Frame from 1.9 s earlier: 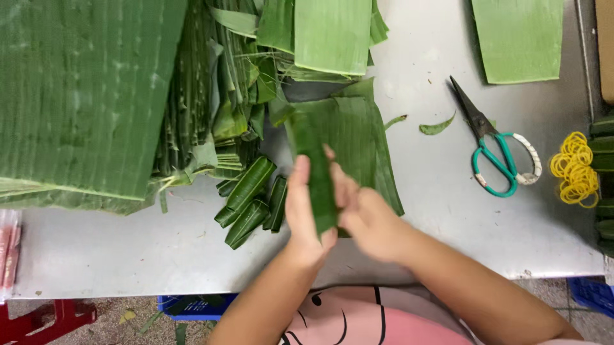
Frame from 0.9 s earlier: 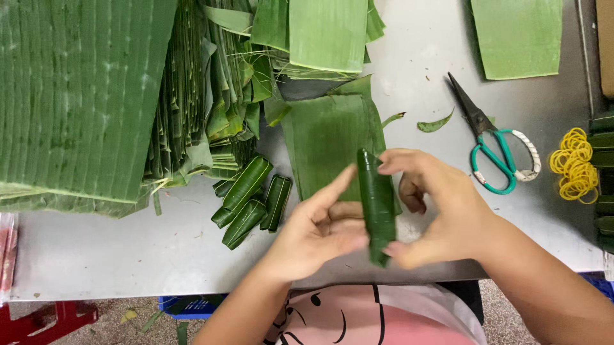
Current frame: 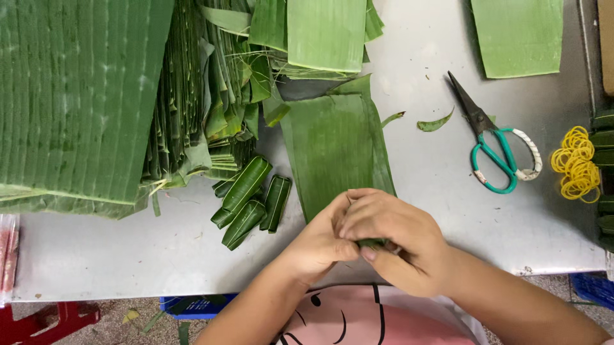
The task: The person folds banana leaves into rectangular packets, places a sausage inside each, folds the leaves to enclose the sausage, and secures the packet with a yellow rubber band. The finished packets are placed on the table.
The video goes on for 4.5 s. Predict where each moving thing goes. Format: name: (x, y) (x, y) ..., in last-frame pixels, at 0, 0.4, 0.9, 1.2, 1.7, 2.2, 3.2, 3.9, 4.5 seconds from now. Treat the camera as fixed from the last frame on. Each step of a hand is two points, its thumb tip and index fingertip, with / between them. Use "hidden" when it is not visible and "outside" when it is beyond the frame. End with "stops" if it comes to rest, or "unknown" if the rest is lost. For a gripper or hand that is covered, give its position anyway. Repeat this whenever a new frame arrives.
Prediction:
rolled banana leaf packet: (372, 243) (366, 236) (389, 216) (416, 251) (376, 225) (367, 222) (341, 230) (346, 270) (294, 205)
yellow rubber band: hidden hidden hidden hidden hidden hidden (382, 197) (371, 267) hidden
left hand: (349, 246)/(374, 198) (356, 245)/(367, 209) (361, 236)/(386, 202) (401, 285)/(398, 206) (377, 260)/(360, 190) (366, 285)/(367, 182) (373, 255)/(311, 194) (338, 309)/(350, 219) (254, 231)/(237, 217)
right hand: (369, 246)/(354, 231) (361, 253)/(354, 216) (394, 220)/(381, 209) (407, 217)/(397, 211) (583, 158)/(588, 160) (398, 214)/(399, 216) (402, 207)/(373, 173) (371, 233)/(353, 231) (297, 200)/(303, 167)

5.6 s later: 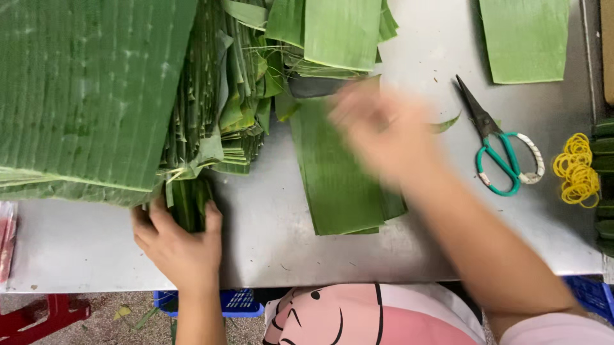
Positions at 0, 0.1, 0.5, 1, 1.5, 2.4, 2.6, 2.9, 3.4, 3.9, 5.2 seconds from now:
rolled banana leaf packet: (202, 201) (202, 198) (215, 206) stops
light green banana leaf piece: (525, 39) (525, 39) (471, 77) (387, 162) (316, 164) (296, 164) (304, 169) (296, 172) (401, 184) (341, 207) (347, 156)
teal-handled scissors: (492, 135) (492, 135) (492, 135) (492, 135) (492, 135) (521, 85) (532, 102) (532, 102) (532, 102) (532, 102) hidden
bunch of plastic-wrapped pink sausages: (6, 244) (6, 244) (6, 244) (6, 244) (6, 244) (6, 244) (6, 244) (6, 244) (6, 244) (6, 244) outside
left hand: (214, 206)/(157, 195) (212, 204)/(151, 195) (345, 239)/(336, 178) (352, 192)/(360, 180) (299, 178)/(329, 171) (307, 210)/(310, 193) (311, 200)/(312, 182) (301, 202)/(301, 181) (374, 241)/(382, 221) (333, 204)/(353, 202) (40, 255)/outside
right hand: (356, 119)/(351, 101) (447, 62)/(464, 36) (471, 140)/(472, 134) (397, 193)/(376, 181) (448, 190)/(457, 158) (510, 91)/(527, 74) (413, 110)/(431, 63) (453, 270)/(431, 234) (434, 237)/(417, 200) (366, 325)/(323, 270) (354, 211)/(329, 190)

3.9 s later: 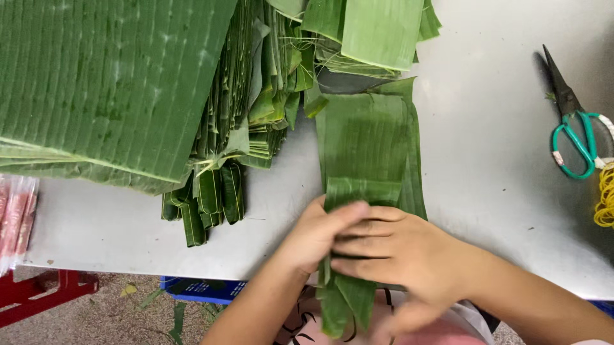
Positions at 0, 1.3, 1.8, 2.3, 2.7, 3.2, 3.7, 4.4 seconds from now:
light green banana leaf piece: (360, 203) (374, 155) stops
bunch of plastic-wrapped pink sausages: (13, 222) outside (11, 209) (5, 212) (14, 215) (73, 215) (101, 228) (101, 228)
plastic-wrapped pink sausage: hidden hidden hidden hidden hidden (22, 210) (33, 224) (62, 188)
left hand: (348, 200)/(368, 201) (47, 226)/outside (60, 225)/outside (56, 220)/outside outside (43, 245)/(58, 240) (9, 250)/outside (65, 202)/(59, 200)
right hand: (379, 324)/(339, 264) (367, 209)/(344, 186) (377, 208)/(353, 182) (380, 207)/(356, 180) (384, 205)/(361, 179) (383, 203)/(359, 176) (383, 203)/(359, 177) (376, 205)/(353, 179)

